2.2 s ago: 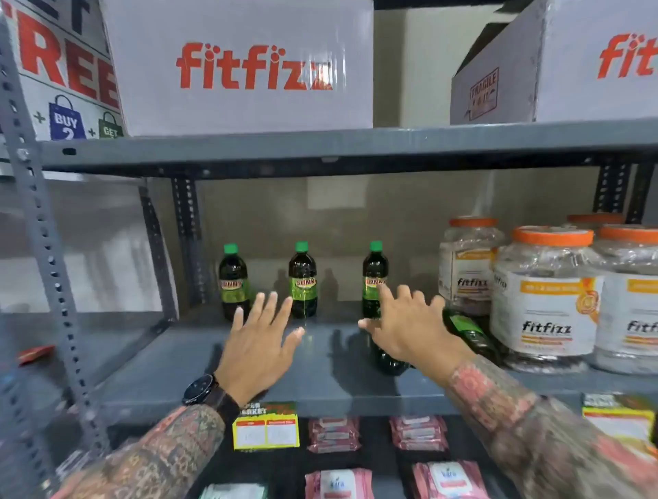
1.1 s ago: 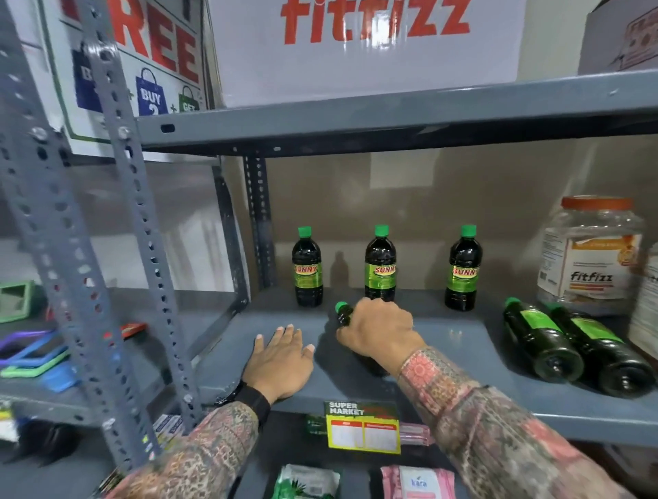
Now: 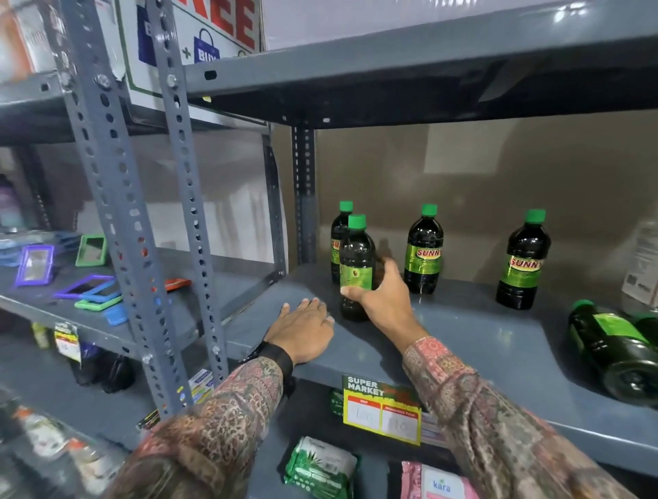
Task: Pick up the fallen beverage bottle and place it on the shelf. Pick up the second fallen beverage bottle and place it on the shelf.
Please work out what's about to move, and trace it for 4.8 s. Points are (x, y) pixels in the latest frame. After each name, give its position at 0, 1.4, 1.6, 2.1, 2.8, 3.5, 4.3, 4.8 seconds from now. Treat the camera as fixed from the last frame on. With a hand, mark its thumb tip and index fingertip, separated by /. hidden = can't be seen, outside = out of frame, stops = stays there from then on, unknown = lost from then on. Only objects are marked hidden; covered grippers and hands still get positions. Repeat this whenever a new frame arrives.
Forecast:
dark Sunny bottle with green cap: (613, 350) (613, 350) (613, 350) (621, 359) (450, 278) (446, 278) stops
left hand: (328, 315)/(322, 299) (329, 317)/(324, 311) (378, 342)/(372, 338) (406, 340)/(395, 316) stops
right hand: (337, 290)/(368, 263) (354, 297)/(380, 264) (431, 307)/(449, 277) (561, 332)/(603, 315) (441, 297)/(476, 248) (425, 300)/(470, 269) (432, 301)/(460, 279) (479, 307)/(516, 282)

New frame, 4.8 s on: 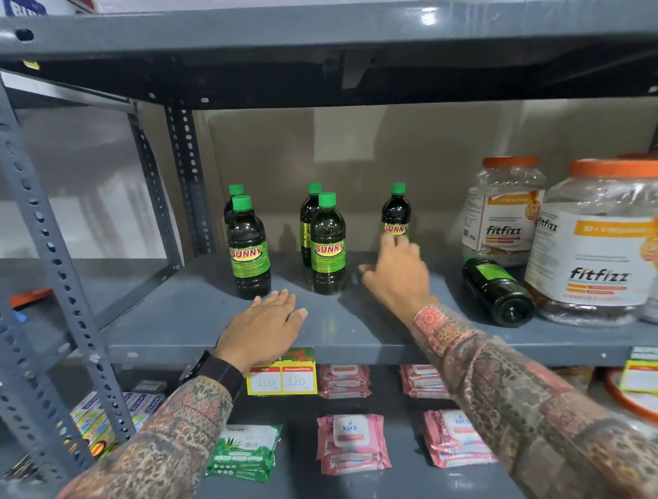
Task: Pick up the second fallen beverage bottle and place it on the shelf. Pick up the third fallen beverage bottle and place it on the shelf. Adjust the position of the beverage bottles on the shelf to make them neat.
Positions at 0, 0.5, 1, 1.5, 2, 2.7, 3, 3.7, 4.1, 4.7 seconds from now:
dark Sunny bottle with green cap: (496, 289) (493, 282) (401, 246) (396, 245) (392, 245) stops
left hand: (301, 308)/(292, 289) (300, 308)/(291, 291) (301, 308)/(291, 290) (300, 308)/(292, 290) (301, 308)/(291, 291) (301, 308)/(292, 290) (301, 308)/(292, 289) (267, 297)/(264, 289) (224, 254)/(223, 249) (222, 249)/(240, 252)
right hand: (358, 268)/(384, 243) (431, 277)/(458, 260) (385, 251)/(418, 218) (383, 263)/(417, 234) (371, 265)/(412, 238) (372, 266)/(406, 240) (377, 267)/(399, 248) (328, 300)/(340, 285) (260, 263)/(280, 242) (251, 255)/(250, 247)

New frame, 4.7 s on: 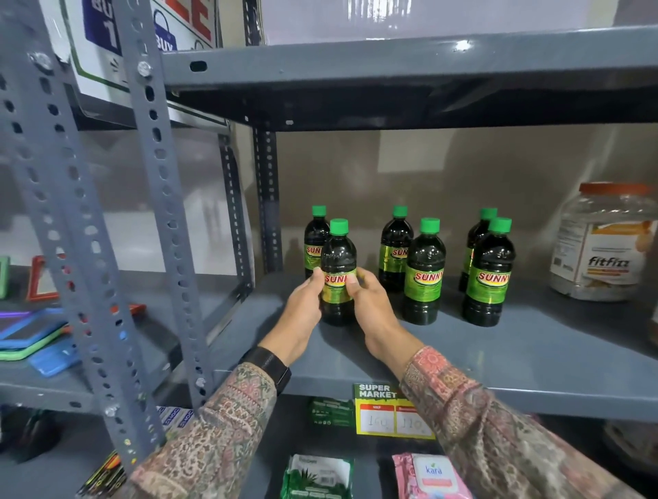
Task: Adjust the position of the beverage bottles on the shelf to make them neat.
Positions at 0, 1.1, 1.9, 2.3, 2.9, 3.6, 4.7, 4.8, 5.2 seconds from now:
dark Sunny bottle with green cap: (338, 275) (345, 288) (345, 288) (345, 288) (345, 288) (345, 288) (345, 288) (344, 288) (332, 284)
dark Sunny bottle with green cap: (425, 274) (425, 274) (427, 275) (434, 284) stops
dark Sunny bottle with green cap: (489, 275) (489, 275) (489, 275) (489, 275) (496, 269) (513, 285) (523, 291) stops
left hand: (323, 274)/(341, 278) (425, 302)/(405, 273) (450, 293)/(433, 270) (458, 303)/(439, 276) (544, 287)/(495, 255) (553, 305)/(526, 283) (340, 296)/(328, 265) (347, 297)/(344, 268) (334, 295)/(338, 271)
right hand: (348, 281)/(343, 271) (430, 319)/(455, 276) (419, 325)/(427, 285) (424, 334)/(434, 289) (506, 326)/(506, 280) (519, 338)/(509, 293) (356, 319)/(374, 271) (349, 324)/(369, 273) (334, 322)/(342, 284)

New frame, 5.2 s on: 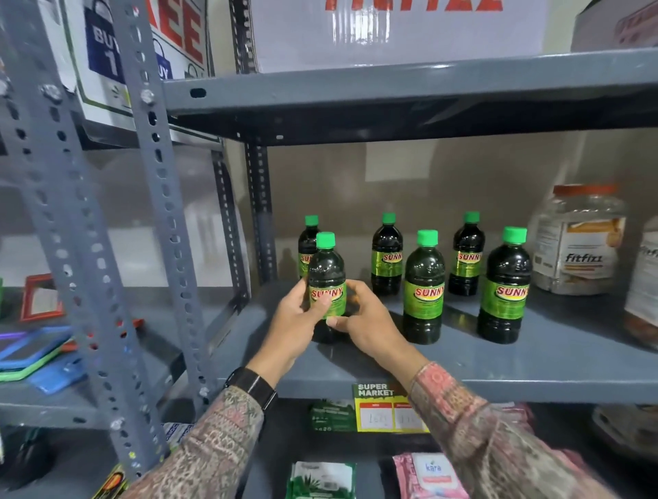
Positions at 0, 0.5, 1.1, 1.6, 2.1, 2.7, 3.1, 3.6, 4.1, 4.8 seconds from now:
dark Sunny bottle with green cap: (327, 290) (318, 290) (312, 290) stops
dark Sunny bottle with green cap: (424, 290) (424, 290) (424, 290) (424, 290) (415, 288) (405, 287) stops
left hand: (329, 300)/(331, 277) (299, 285)/(319, 289) (291, 285)/(313, 288) (387, 292)/(390, 275) (397, 283)/(414, 286) (390, 285)/(406, 284) (385, 285)/(402, 284) (479, 298)/(478, 282) (497, 284)/(513, 282) (498, 281)/(510, 285)
right hand: (330, 326)/(336, 290) (338, 286)/(320, 290) (330, 287)/(313, 285) (458, 295)/(455, 278) (430, 289)/(423, 281) (425, 286)/(411, 283) (423, 285)/(413, 279) (544, 293)/(544, 282) (530, 283)/(516, 279) (536, 285)/(511, 273)

